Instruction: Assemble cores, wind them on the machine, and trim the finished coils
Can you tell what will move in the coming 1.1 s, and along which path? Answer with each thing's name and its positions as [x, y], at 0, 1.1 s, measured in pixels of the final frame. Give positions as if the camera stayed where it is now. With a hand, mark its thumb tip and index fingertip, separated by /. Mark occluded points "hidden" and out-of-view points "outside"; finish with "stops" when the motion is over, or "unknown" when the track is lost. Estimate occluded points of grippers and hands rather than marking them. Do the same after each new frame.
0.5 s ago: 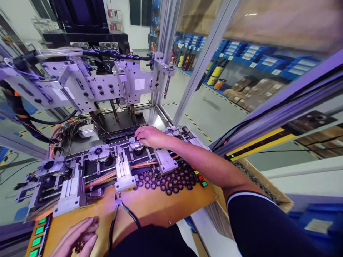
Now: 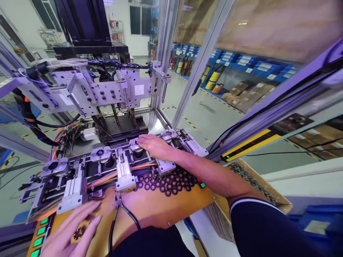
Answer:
right hand: [147, 147]/[138, 146] [173, 198]/[168, 196]

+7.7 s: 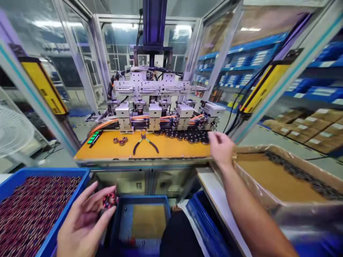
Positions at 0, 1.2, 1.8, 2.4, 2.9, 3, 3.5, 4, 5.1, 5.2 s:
right hand: [208, 137]/[202, 140] outside outside outside outside outside outside outside outside outside

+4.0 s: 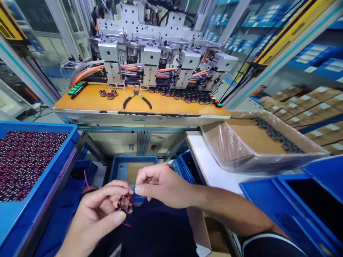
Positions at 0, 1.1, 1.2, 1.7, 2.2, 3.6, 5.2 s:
left hand: [127, 210]/[126, 193] [130, 209]/[126, 194] [130, 211]/[127, 195] [126, 213]/[125, 195] [128, 217]/[126, 198] [133, 220]/[128, 191] unknown
right hand: [129, 198]/[140, 193] [134, 197]/[134, 195] [134, 197]/[134, 200] [134, 199]/[134, 205] [134, 206]/[136, 212] [139, 205]/[137, 207] unknown

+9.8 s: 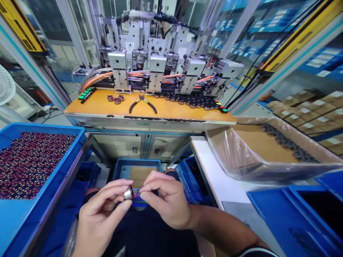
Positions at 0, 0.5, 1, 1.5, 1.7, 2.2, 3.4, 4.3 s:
red wire-wound stator coil: [129, 193] [128, 199] [115, 193] [96, 192] [101, 190] [109, 187] [112, 190] [115, 191]
black and green handled cutting pliers: [142, 99] [142, 99] [142, 99] [144, 109] [150, 124] [136, 207] [142, 199] [134, 203]
left hand: [128, 198]/[128, 192] [126, 207]/[130, 199] [113, 203]/[118, 199] [95, 203]/[96, 197] [99, 202]/[100, 197] [109, 197]/[111, 191] [108, 203]/[93, 204] [110, 206]/[96, 204]
right hand: [140, 193]/[140, 198] [136, 207]/[140, 207] [133, 120]/[138, 116] [149, 121]/[146, 111] [160, 140]/[151, 126] [151, 240]/[128, 216] [149, 229]/[138, 220] [144, 245]/[127, 225]

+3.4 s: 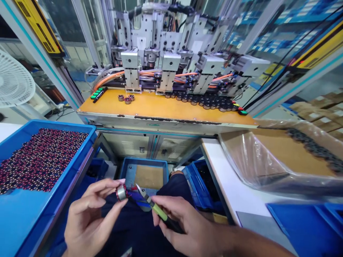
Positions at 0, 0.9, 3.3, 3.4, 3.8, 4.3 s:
red wire-wound stator coil: [122, 192] [124, 193] outside [5, 209] outside hidden
black and green handled cutting pliers: [151, 203] [143, 207] [146, 103] [146, 103] [147, 103] [148, 96]
left hand: [117, 204]/[104, 206] [119, 207]/[106, 205] [6, 206]/[5, 207] [9, 201]/[8, 201] [13, 196]/[8, 195] [59, 123]/[53, 113]
right hand: [159, 236]/[148, 224] [155, 253]/[137, 229] [154, 98]/[159, 94] [153, 101]/[157, 100] [149, 103]/[153, 107] [146, 98]/[151, 98]

